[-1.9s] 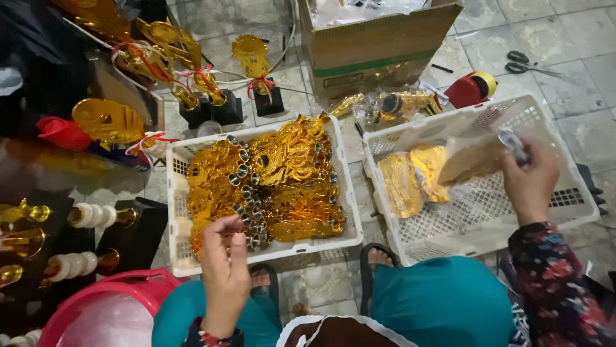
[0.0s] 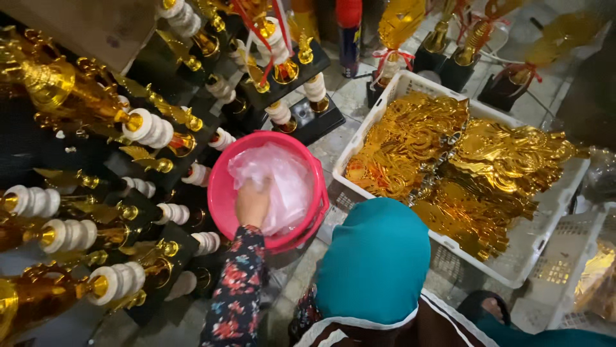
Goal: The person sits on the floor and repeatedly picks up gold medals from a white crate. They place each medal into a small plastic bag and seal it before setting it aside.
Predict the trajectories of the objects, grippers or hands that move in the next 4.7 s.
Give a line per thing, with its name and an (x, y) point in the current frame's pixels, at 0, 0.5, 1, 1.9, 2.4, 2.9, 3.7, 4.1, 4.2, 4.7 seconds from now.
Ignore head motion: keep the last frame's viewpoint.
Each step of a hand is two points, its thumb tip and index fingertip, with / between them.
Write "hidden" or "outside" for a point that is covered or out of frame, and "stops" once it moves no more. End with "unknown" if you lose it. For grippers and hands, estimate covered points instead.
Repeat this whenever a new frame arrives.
clear plastic bag: (265, 188) (455, 195) (540, 172) (456, 125) (438, 75) (453, 93) (458, 121) (463, 159) (463, 183) (492, 206)
gold trophy ornament: hidden hidden hidden hidden (462, 205) (572, 124) (533, 144) (487, 130) (485, 127) (514, 156)
left hand: (267, 177)/(258, 184) (450, 159)/(453, 164) (539, 161)/(486, 130) (417, 146)/(434, 118) (398, 116)/(412, 64) (425, 116)/(441, 98) (490, 170)/(489, 169) (483, 149)/(468, 158) (483, 147)/(465, 156) (474, 180)/(465, 176)

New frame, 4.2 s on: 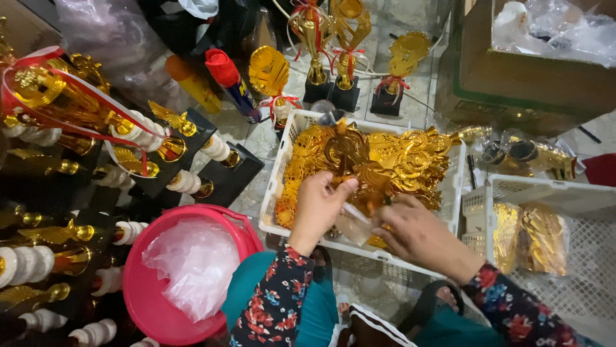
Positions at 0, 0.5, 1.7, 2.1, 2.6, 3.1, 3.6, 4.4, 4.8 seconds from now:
clear plastic bag: (352, 220) (382, 234) (359, 201) (318, 171) (319, 173) (342, 191) (336, 183) (353, 196) (368, 197)
gold trophy ornament: (352, 164) (384, 183) (359, 194) (317, 174) (319, 173) (344, 195) (346, 195) (348, 195) (365, 197)
gold trophy ornament: hidden hidden hidden (380, 226) (378, 227) (402, 183) (377, 186) (365, 190) (386, 205)
left hand: (355, 184)/(346, 195) (362, 212)/(356, 209) (343, 208)/(351, 173) (301, 182)/(295, 147) (299, 186)/(294, 147) (329, 189)/(327, 152) (336, 194)/(339, 159) (341, 202)/(349, 166) (352, 208)/(357, 180)
right hand: (374, 233)/(381, 227) (402, 203)/(396, 198) (382, 203)/(374, 197) (350, 205)/(352, 194) (353, 212)/(361, 195) (459, 217)/(473, 189) (431, 235)/(414, 209) (368, 224)/(364, 192) (399, 206)/(404, 204)

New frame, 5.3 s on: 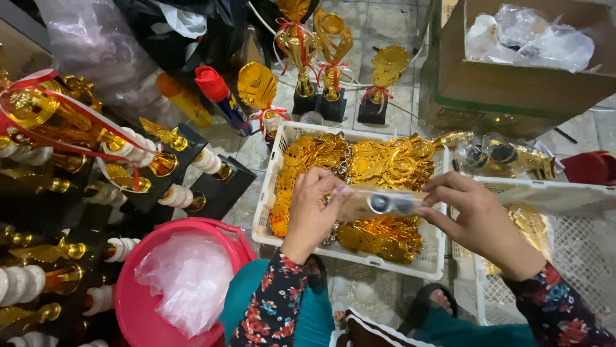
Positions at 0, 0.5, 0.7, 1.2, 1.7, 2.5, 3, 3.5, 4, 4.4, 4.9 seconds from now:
clear plastic bag: (382, 203) (376, 199) (376, 211) (389, 218) (392, 234) (402, 244) (426, 244) (438, 258) (436, 248) (425, 255) (427, 270)
gold trophy ornament: (376, 203) (371, 199) (370, 207) (383, 219) (384, 230) hidden hidden hidden hidden hidden hidden
gold trophy ornament: (403, 205) (397, 204) (398, 209) (406, 216) (411, 232) hidden hidden hidden hidden hidden hidden
left hand: (350, 192)/(346, 189) (339, 176)/(348, 179) (339, 177)/(350, 182) (369, 188)/(380, 208) (356, 189)/(366, 211) (398, 214)/(403, 226) (418, 231)/(420, 235) (441, 225)/(443, 248) (420, 201)/(436, 213) (410, 217)/(422, 205) (438, 244)/(431, 213)
right hand: (417, 215)/(423, 206) (408, 205)/(399, 189) (411, 202)/(398, 190) (426, 198)/(408, 213) (418, 219)/(396, 209) (417, 220)/(410, 222) (435, 217)/(428, 217) (462, 220)/(457, 221) (450, 244)/(439, 240) (425, 244)/(422, 243) (414, 253)/(410, 255)

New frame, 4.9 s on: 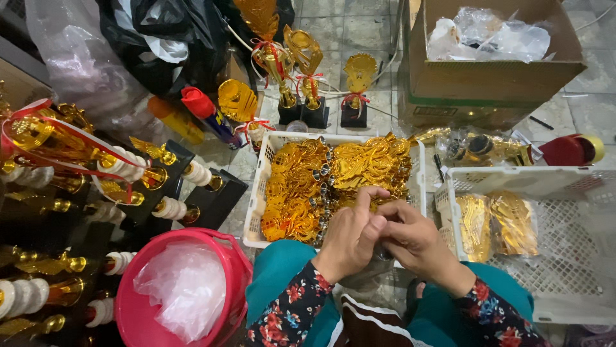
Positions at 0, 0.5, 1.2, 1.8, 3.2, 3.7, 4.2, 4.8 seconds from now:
clear plastic bag: (383, 249) (387, 238) (395, 250) (401, 232) (383, 257) (385, 278) (386, 271) (375, 259)
left hand: (382, 220)/(385, 197) (391, 233)/(385, 215) (397, 236)/(394, 235) (386, 227)/(382, 231) (393, 271)/(391, 270) (392, 283)/(389, 287) (388, 285)/(390, 290) (373, 271)/(373, 274)
right hand: (374, 236)/(370, 238) (389, 219)/(385, 214) (400, 230)/(412, 223) (405, 252)/(393, 240) (391, 252)/(385, 247) (394, 281)/(392, 282) (395, 259)/(394, 267) (395, 248)/(390, 247)

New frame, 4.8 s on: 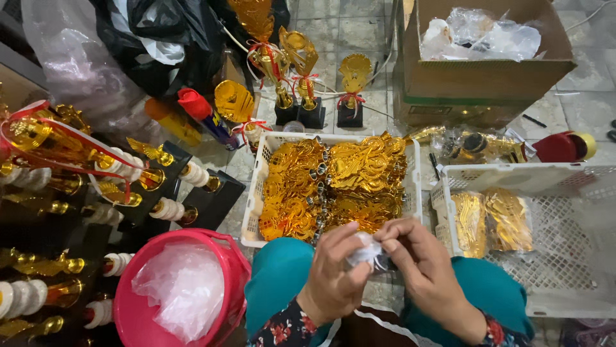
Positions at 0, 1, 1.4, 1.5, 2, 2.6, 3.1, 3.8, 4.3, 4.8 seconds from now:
clear plastic bag: (371, 254) (433, 244) (584, 204) (600, 225) (552, 240) (537, 226) stops
clear plastic bag: hidden hidden hidden hidden hidden hidden (189, 294) (200, 220) (299, 216) (322, 211)
left hand: (368, 266)/(368, 268) (417, 252)/(412, 233) (364, 210)/(358, 196) (353, 205)/(352, 196) (333, 203)/(331, 196) (212, 231)/(206, 229) (219, 295)/(210, 290) (176, 232)/(174, 230) (264, 190)/(263, 177) (262, 198)/(245, 170)
right hand: (389, 243)/(385, 242) (431, 250)/(434, 238) outside outside (549, 266)/(555, 264) (514, 248)/(525, 233) (504, 212)/(502, 203) (374, 227)/(371, 199) (333, 231)/(339, 215) (393, 196)/(387, 200)

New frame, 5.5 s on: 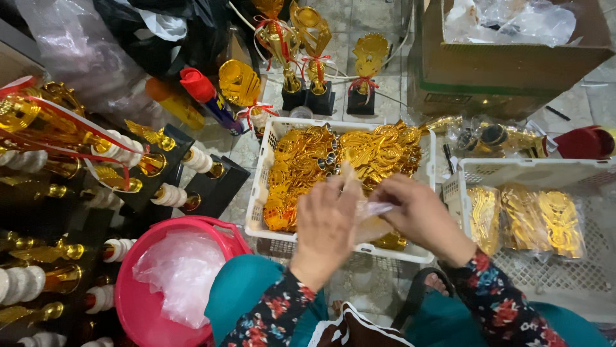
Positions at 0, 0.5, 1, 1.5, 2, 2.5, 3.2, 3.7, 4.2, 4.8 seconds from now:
clear plastic bag: (364, 210) (368, 202) (282, 142) (309, 156) (341, 171) (353, 213) (355, 219) (361, 217) (353, 201) (347, 168)
gold trophy ornament: hidden hidden (375, 205) (412, 147) (368, 183) (349, 175) (354, 181) (356, 185) (349, 183) (348, 155)
left hand: (343, 217)/(351, 196) (339, 214)/(354, 212) (263, 176)/(261, 151) (291, 178)/(297, 154) (325, 186)/(309, 152) (347, 195)/(351, 188) (341, 202)/(341, 191) (339, 196)/(346, 172) (331, 192)/(341, 171) (327, 164)/(326, 149)
right hand: (376, 212)/(376, 204) (394, 197)/(393, 182) (398, 201)/(411, 182) (450, 150)/(453, 142) (407, 197)/(413, 188) (363, 193)/(363, 182) (365, 195)/(375, 174) (360, 197)/(362, 174) (368, 193)/(358, 183) (366, 171)/(373, 169)

